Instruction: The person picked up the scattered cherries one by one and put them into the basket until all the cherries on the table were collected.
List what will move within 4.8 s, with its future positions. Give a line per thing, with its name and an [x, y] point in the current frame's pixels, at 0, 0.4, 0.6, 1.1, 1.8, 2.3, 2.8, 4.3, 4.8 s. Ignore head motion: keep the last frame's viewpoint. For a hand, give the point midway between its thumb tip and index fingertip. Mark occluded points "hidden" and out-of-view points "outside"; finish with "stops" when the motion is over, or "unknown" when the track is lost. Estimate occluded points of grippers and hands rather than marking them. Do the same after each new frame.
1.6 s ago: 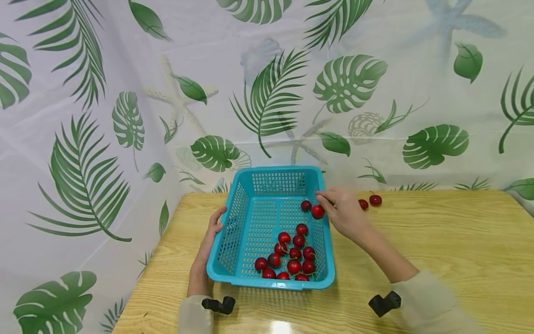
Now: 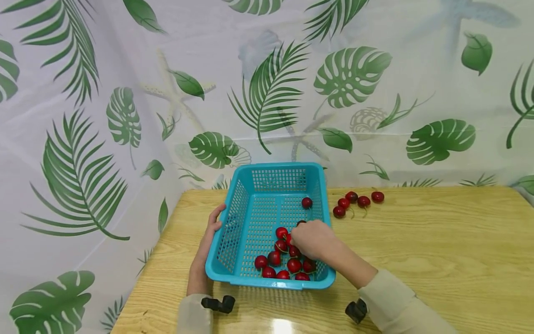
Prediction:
red cherry: [364, 201] [364, 201] [364, 201] [364, 201] [364, 201] [364, 201] [364, 201] [367, 204] [358, 190]
right hand: [303, 239] [304, 239] [305, 238] [305, 237] [296, 223] [338, 189] [366, 213] [373, 212] [365, 200]

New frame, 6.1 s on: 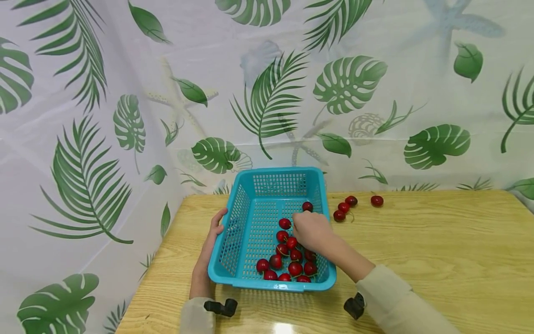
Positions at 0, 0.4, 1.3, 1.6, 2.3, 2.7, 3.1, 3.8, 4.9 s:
right hand: [304, 224] [304, 225] [304, 230] [303, 230] [300, 206] [315, 194] [350, 187] [357, 212] [360, 217]

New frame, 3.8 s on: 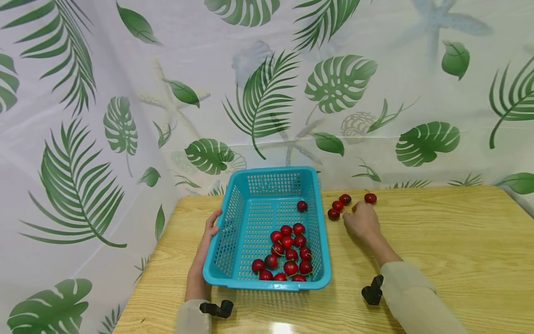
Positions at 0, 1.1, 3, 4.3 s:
red cherry: [337, 206] [339, 208] [324, 200] [268, 249]
right hand: [351, 210] [354, 215] [340, 209] [286, 241]

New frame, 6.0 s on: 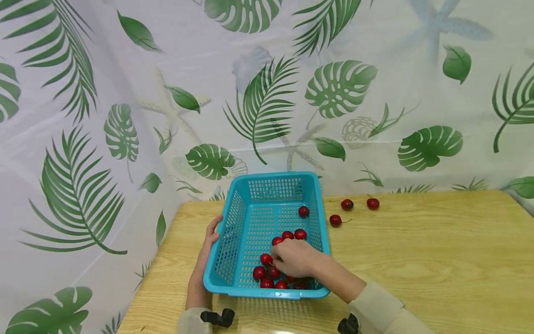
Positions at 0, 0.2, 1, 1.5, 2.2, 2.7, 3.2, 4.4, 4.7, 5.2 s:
right hand: [285, 257] [284, 257] [283, 253] [280, 249] [280, 248] [280, 247] [278, 242] [350, 207] [350, 217] [350, 220]

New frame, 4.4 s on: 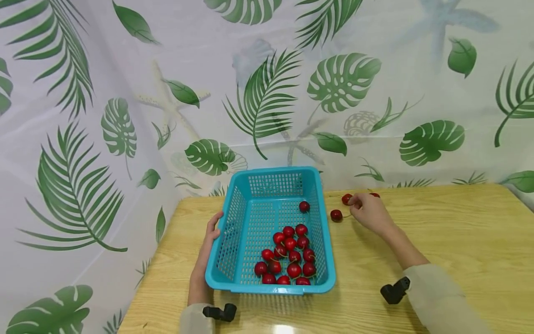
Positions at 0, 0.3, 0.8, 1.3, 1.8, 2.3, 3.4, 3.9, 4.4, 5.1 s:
dark red cherry: [336, 215] [336, 215] [336, 215] [336, 215] [340, 212] [349, 204] [274, 219] [270, 232] stops
right hand: [351, 203] [351, 212] [350, 215] [350, 215] [353, 217] [358, 211] [296, 219] [291, 228] [293, 225] [300, 192]

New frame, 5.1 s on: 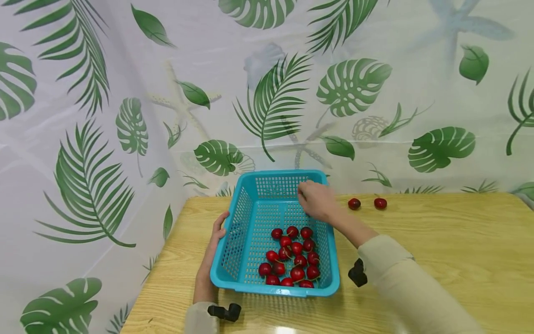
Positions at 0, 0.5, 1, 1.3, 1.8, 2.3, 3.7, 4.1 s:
dark red cherry: [354, 204] [354, 204] hidden hidden hidden [335, 185] hidden hidden
right hand: [307, 194] [354, 195] [348, 203] [350, 208] [347, 200] [340, 177] [294, 255] [296, 254]

